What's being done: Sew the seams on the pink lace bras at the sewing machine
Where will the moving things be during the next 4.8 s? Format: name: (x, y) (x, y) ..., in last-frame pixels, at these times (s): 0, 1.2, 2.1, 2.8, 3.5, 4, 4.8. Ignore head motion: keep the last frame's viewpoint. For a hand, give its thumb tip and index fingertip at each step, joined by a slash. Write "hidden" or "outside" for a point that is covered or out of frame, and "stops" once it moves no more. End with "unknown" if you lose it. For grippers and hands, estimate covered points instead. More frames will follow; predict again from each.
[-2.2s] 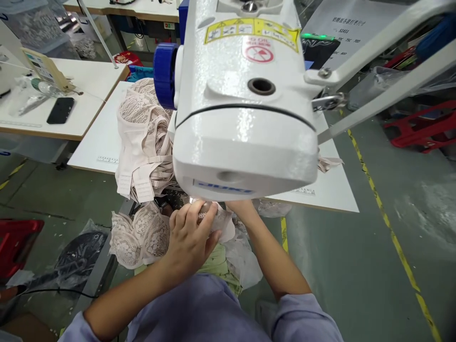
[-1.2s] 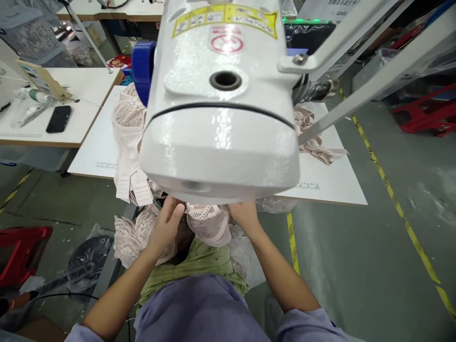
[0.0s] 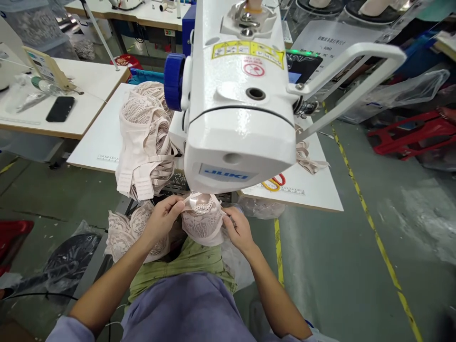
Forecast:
pink lace bra: (203, 219) (185, 229) (202, 220) (201, 224) (191, 223) (197, 223) (196, 222)
left hand: (183, 199)/(187, 206) (159, 213)/(158, 222) unknown
right hand: (226, 216)/(219, 213) (207, 231)/(214, 233) (194, 227)/(194, 227) (204, 241)/(205, 238) (201, 235)/(197, 233) (203, 241)/(203, 242) (209, 237)/(205, 234)

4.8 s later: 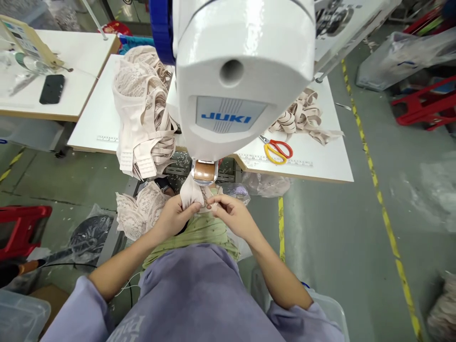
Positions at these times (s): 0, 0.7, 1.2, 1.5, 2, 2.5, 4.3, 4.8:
pink lace bra: (198, 195) (201, 195) (198, 197) (197, 193) (186, 182) (190, 176) stops
left hand: (199, 204)/(194, 213) (203, 206)/(197, 213) (205, 203)/(199, 206) (204, 199)/(200, 200) (182, 207)/(185, 171) (188, 191)/(201, 177) (200, 189)/(203, 170) (201, 187)/(203, 170)
right hand: (211, 208)/(208, 206) (212, 210)/(211, 203) (206, 205)/(205, 208) (208, 202)/(206, 205) (209, 176)/(215, 181) (210, 173)/(217, 180) unknown

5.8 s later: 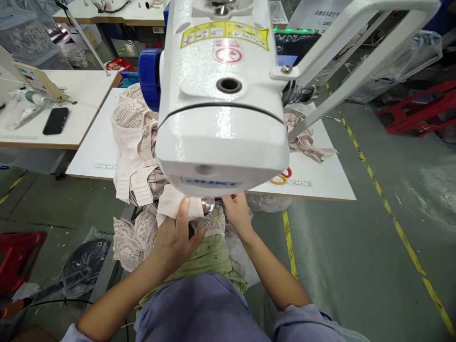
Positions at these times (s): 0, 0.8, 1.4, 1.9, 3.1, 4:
pink lace bra: (190, 209) (193, 243) (190, 230) (193, 226) (189, 233) (187, 231)
red and yellow scissors: (281, 177) (281, 177) (281, 177) (281, 177) (200, 261) (194, 258)
left hand: (201, 225)/(188, 198) (201, 247)/(199, 254) (192, 232)/(193, 244) (195, 231)/(193, 242) (184, 230)/(183, 241) (180, 227)/(180, 241)
right hand: (220, 187)/(219, 179) (201, 249)/(201, 256) (196, 233)/(193, 224) (199, 235)/(194, 234) (214, 260)/(210, 244) (209, 257)/(204, 242)

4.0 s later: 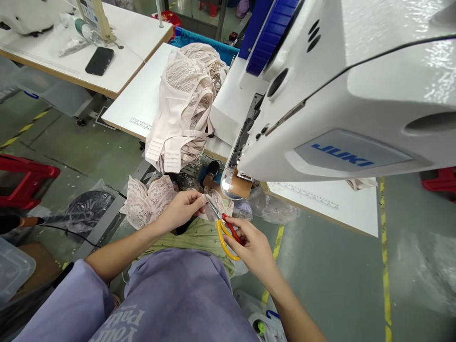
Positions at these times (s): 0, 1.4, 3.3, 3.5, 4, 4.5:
pink lace bra: (214, 204) (232, 231) (219, 185) (217, 186) (226, 189) (232, 190)
red and yellow scissors: (225, 228) (329, 172) stops
left hand: (209, 198)/(204, 211) (217, 285)/(240, 217) (224, 210)/(232, 183) (226, 211)/(233, 184) (235, 213)/(244, 187) (234, 216)/(235, 177)
right hand: (226, 234)/(223, 220) (261, 219)/(249, 224) (267, 166)/(259, 163) (267, 171)/(261, 167) (267, 179)/(262, 175) (266, 184)/(259, 179)

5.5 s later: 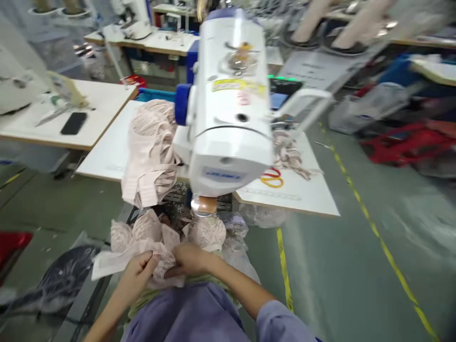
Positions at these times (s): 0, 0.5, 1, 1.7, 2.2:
pink lace bra: (162, 253) (233, 264) (222, 251) (213, 254) (209, 270)
pink bra strap: hidden hidden (266, 148) (247, 233) (218, 257)
left hand: (155, 248)/(145, 265) (223, 238)/(218, 242) (219, 243)/(212, 254) (204, 238)/(209, 237) (213, 245)/(215, 236)
right hand: (168, 275)/(172, 266) (248, 182)/(253, 187) (274, 139)/(268, 150) (256, 207)/(251, 212) (239, 231)/(229, 229)

